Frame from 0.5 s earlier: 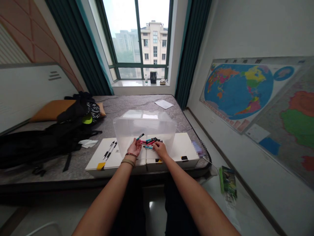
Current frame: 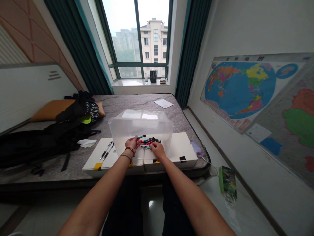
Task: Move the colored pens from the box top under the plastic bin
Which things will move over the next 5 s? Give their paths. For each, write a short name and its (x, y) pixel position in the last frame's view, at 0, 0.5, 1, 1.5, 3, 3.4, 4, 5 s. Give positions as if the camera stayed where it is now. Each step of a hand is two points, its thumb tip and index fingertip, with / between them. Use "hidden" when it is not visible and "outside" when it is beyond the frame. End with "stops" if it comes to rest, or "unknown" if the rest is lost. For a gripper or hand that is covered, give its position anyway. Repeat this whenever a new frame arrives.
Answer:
white pen with black grip: (108, 151) (108, 151) (108, 151) (108, 151) (112, 148) (98, 147) (145, 144) (146, 147)
left hand: (138, 135)/(136, 137) (142, 139)/(140, 137) (139, 158)/(138, 156) (141, 155)/(141, 149) (114, 147)/(111, 149) (99, 149)/(95, 146) (145, 146)/(145, 144) (145, 148)/(145, 145)
right hand: (151, 144)/(150, 148) (151, 145)/(149, 148) (150, 145)/(149, 148) (149, 151)/(148, 153) (150, 150)/(150, 152) (150, 150)/(151, 153) (153, 142)/(153, 150) (152, 144)/(154, 150)

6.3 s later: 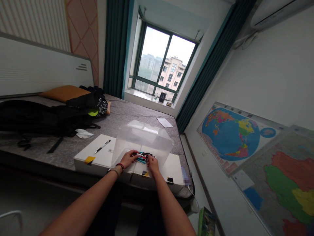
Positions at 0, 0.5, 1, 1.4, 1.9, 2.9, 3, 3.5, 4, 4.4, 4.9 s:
white pen with black grip: (140, 155) (141, 156) (141, 154) (138, 156) (139, 157) (139, 155) (140, 156) (140, 156) (131, 152) (140, 161) (141, 159)
left hand: (140, 156)/(139, 154) (139, 155)/(138, 154) (137, 152)/(136, 150) (135, 151)/(133, 152) (133, 149)/(133, 156) (134, 149)/(133, 156) (135, 150)/(134, 156) (136, 153)/(136, 151) (133, 149)/(135, 150) (142, 163)/(143, 160) (143, 162)/(141, 163)

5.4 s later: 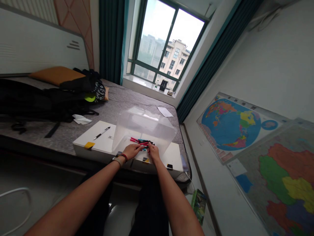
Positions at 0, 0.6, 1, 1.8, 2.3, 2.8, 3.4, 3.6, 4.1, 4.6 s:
white pen with black grip: (142, 147) (142, 147) (143, 146) (143, 148) (143, 147) (143, 147) (137, 142) (135, 141) (141, 146) (144, 147)
left hand: (144, 147)/(141, 151) (144, 149)/(142, 150) (144, 147)/(141, 152) (144, 150)/(142, 148) (144, 147)/(142, 150) (144, 148)/(142, 151) (138, 140)/(139, 145) (136, 137)/(138, 143) (143, 146)/(143, 148) (144, 149)/(142, 148)

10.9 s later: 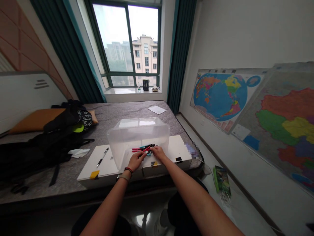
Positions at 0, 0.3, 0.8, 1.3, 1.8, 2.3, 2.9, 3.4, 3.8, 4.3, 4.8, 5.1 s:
left hand: (146, 154)/(146, 158) (145, 153)/(146, 158) (147, 155)/(146, 156) (147, 155)/(146, 157) (145, 155)/(147, 153) (146, 155)/(146, 157) (144, 153)/(144, 156) (142, 151)/(142, 154) (141, 151)/(142, 154) (141, 150)/(142, 151) stops
right hand: (150, 148)/(153, 153) (151, 149)/(153, 153) (151, 149)/(152, 152) (151, 146)/(152, 149) (149, 151)/(149, 151) (150, 148)/(151, 149) (153, 144)/(153, 146) (151, 146)/(153, 146) (151, 146)/(150, 145) (150, 147)/(153, 147) (149, 149)/(148, 148) (150, 149)/(150, 144)

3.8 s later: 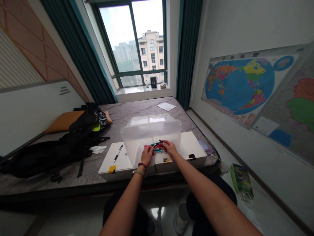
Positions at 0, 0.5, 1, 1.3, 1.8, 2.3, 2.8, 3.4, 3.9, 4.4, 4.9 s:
white pen with black grip: (156, 146) (158, 145) (157, 146) (158, 146) (158, 146) (159, 147) (159, 145) (155, 146) (152, 147) (146, 143) (158, 147)
left hand: (154, 147)/(155, 150) (154, 147)/(155, 147) (154, 146)/(154, 147) (154, 146)/(154, 147) (154, 147)/(154, 148) (159, 151)/(159, 151) (152, 146)/(154, 147) (148, 145)/(148, 145) (146, 145)/(146, 146) (144, 144)/(145, 144) (157, 149)/(158, 147)
right hand: (164, 143)/(162, 141) (163, 143)/(165, 143) (162, 145)/(161, 144) (162, 145)/(163, 141) (163, 145)/(162, 148) (162, 147)/(160, 148) (164, 144)/(163, 139) (165, 147)/(163, 139) (164, 147)/(161, 144) stops

